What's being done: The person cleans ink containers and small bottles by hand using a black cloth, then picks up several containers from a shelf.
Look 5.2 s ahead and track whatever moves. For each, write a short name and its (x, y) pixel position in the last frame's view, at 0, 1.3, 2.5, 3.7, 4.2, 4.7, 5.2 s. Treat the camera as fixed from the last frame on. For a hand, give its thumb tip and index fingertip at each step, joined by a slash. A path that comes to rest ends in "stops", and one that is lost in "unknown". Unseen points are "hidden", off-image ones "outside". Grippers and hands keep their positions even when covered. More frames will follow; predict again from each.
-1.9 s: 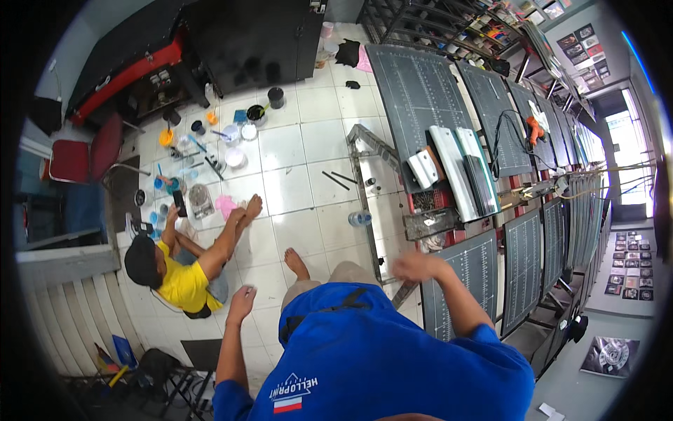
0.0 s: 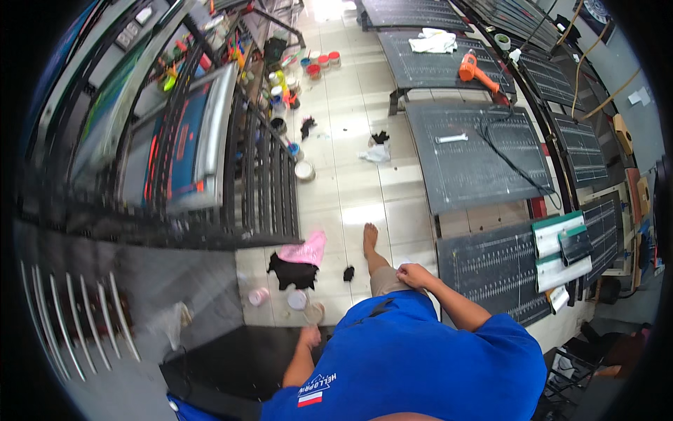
white-lidded ink bucket with colorful label: hidden (219, 33) (219, 33) (220, 33) (226, 28) (246, 27) (261, 27)
left hand: (325, 327)/(323, 329) (303, 106)/(304, 113) (312, 98)/(314, 101) (234, 31)/(225, 40) (237, 23)/(228, 34) (258, 20)/(249, 31) (273, 30)/(263, 36)
right hand: (400, 276)/(401, 274) (358, 66)/(359, 70) (315, 40)/(316, 43) (234, 31)/(229, 36) (236, 28)/(232, 32) (257, 25)/(254, 30) (268, 26)/(261, 30)

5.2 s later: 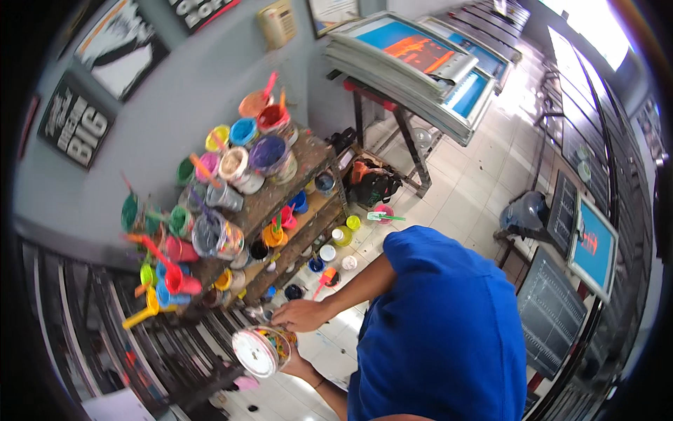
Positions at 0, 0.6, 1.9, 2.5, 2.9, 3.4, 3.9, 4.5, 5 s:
white-lidded ink bucket with colorful label: (262, 350) (275, 407) (313, 403) (300, 391) (293, 388) (293, 383) (298, 383) (292, 383) (288, 386)
black cloth with yellow print: (315, 316) (315, 316) (315, 316) (317, 309) (298, 331) (288, 348) (290, 357) (289, 364) (269, 362)
left hand: (291, 339)/(267, 341) (300, 391)/(275, 394) (319, 395)/(317, 402) (307, 383)/(303, 388) (299, 381)/(295, 385) (301, 378)/(294, 382) (306, 376)/(298, 381) (301, 379)/(291, 379) (298, 388)/(284, 384)
right hand: (291, 327)/(275, 323) (298, 367)/(285, 367) (288, 349)/(288, 348) (322, 306)/(314, 308) (296, 330)/(294, 331) (287, 348)/(282, 349) (290, 358)/(286, 359) (292, 365)/(285, 364) (274, 364)/(269, 364)

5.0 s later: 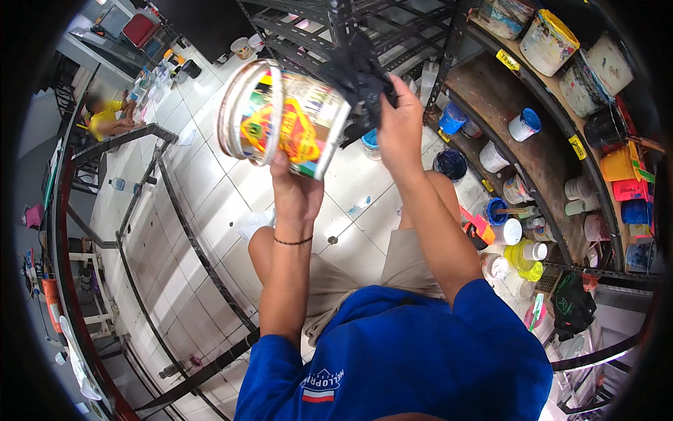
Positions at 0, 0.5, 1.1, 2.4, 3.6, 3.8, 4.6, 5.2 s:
white-lidded ink bucket with colorful label: (282, 118) (269, 115) (285, 122) (295, 96) (293, 120) (291, 117) (303, 123) (284, 136)
black cloth with yellow print: (357, 81) (336, 138) (366, 143) (370, 97) (355, 135) (353, 129) (344, 148) (284, 176)
left hand: (274, 152)/(288, 113) (244, 147)/(276, 107) (265, 156)/(289, 115) (314, 153)/(285, 110) (311, 135)/(286, 124) (314, 132)/(287, 122) (339, 158)/(302, 129) (316, 168)/(284, 151)
right hand: (365, 87)/(365, 74) (335, 150)/(331, 134) (358, 136)/(362, 120) (386, 84)/(377, 74) (353, 144)/(367, 133) (358, 125)/(366, 113) (355, 156)/(351, 140) (330, 165)/(302, 149)

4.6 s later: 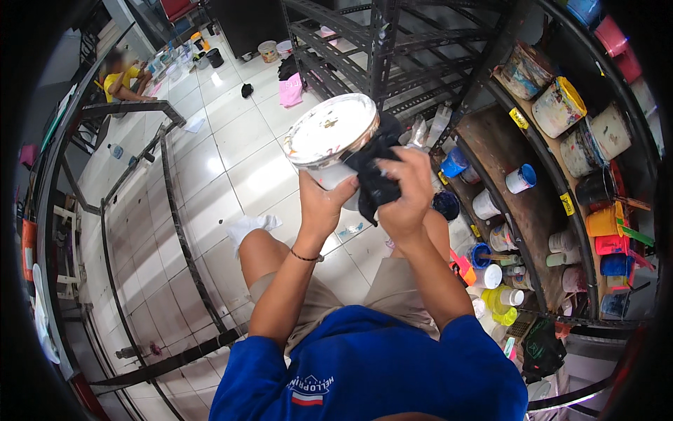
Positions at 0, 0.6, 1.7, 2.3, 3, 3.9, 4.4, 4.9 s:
white-lidded ink bucket with colorful label: (332, 140) (311, 148) (349, 152) (346, 168) (355, 191) (352, 192) (363, 199) (355, 187)
black cloth with yellow print: (376, 172) (328, 181) (309, 192) (336, 187) (315, 157) (319, 172) (336, 163) (330, 197)
left hand: (359, 180)/(328, 146) (335, 185)/(307, 162) (343, 195)/(326, 172) (362, 215)/(329, 165) (363, 220)/(337, 171) (367, 226)/(356, 179) (361, 231)/(337, 178) (357, 233)/(338, 187)
right hand: (375, 181)/(377, 165) (354, 184)/(335, 164) (326, 190)/(302, 175) (358, 204)/(342, 189) (341, 174)/(328, 151) (336, 187)/(326, 174) (342, 161)/(336, 147) (358, 215)/(345, 204)

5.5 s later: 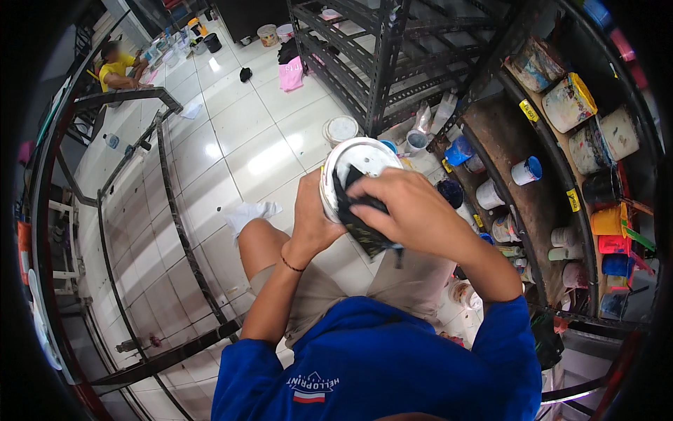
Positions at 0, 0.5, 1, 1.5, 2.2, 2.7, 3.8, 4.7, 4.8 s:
white-lidded ink bucket with colorful label: (357, 177) (346, 179) (347, 185) (351, 186) (352, 185) (342, 180) (335, 173) (339, 186) (340, 186)
black cloth with yellow print: (363, 214) (371, 203) (373, 184) (379, 189) (421, 178) (343, 170) (392, 167) (405, 172) (408, 165)
left hand: (365, 212)/(345, 169) (353, 216)/(313, 166) (359, 218)/(329, 173) (365, 221)/(330, 175) (360, 222)/(322, 175) (353, 196)/(331, 168) (311, 200)/(328, 164) (305, 216)/(336, 180) (304, 214)/(337, 180)
right hand: (360, 214)/(360, 198) (386, 206)/(385, 191) (376, 162)/(382, 152) (382, 171)/(384, 158) (407, 156)/(407, 143) (356, 197)/(350, 173) (386, 180)/(386, 164) (403, 174)/(421, 153) (413, 169)/(432, 150)

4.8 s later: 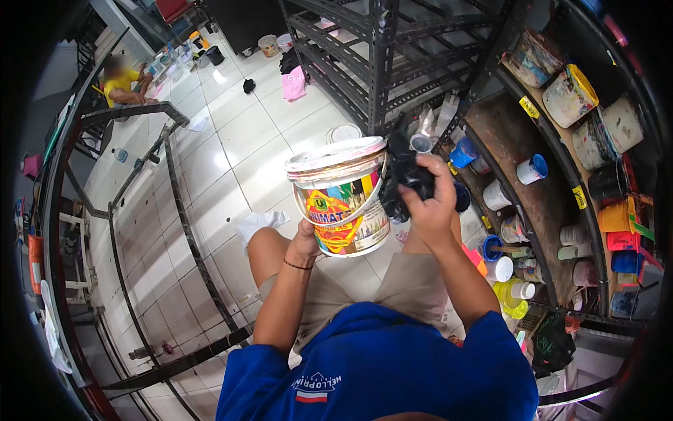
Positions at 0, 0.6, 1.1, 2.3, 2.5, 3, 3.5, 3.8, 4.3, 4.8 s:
white-lidded ink bucket with colorful label: (341, 197) (331, 197) (343, 201) (371, 201) (368, 196) (347, 186) (325, 170) (269, 181) (297, 191) (281, 181)
black cloth with yellow print: (404, 174) (363, 207) (384, 173) (439, 213) (459, 214) (369, 184) (418, 141) (407, 216) (379, 259) (374, 257)
left hand: (305, 226)/(339, 191) (313, 228)/(338, 192) (336, 233)/(337, 189) (359, 258)/(341, 177) (358, 251)/(340, 174) (360, 229)/(334, 163) (327, 212)/(299, 163) (278, 201)/(254, 180) (304, 202)/(283, 192) (283, 197)/(271, 194)
right hand: (409, 178)/(427, 158) (370, 210)/(377, 193) (392, 192)/(389, 159) (463, 229)/(446, 199) (497, 210)/(464, 178) (365, 140)/(362, 146) (432, 107)/(415, 111) (413, 193)/(406, 201) (383, 242)/(378, 249) (374, 240)/(371, 247)

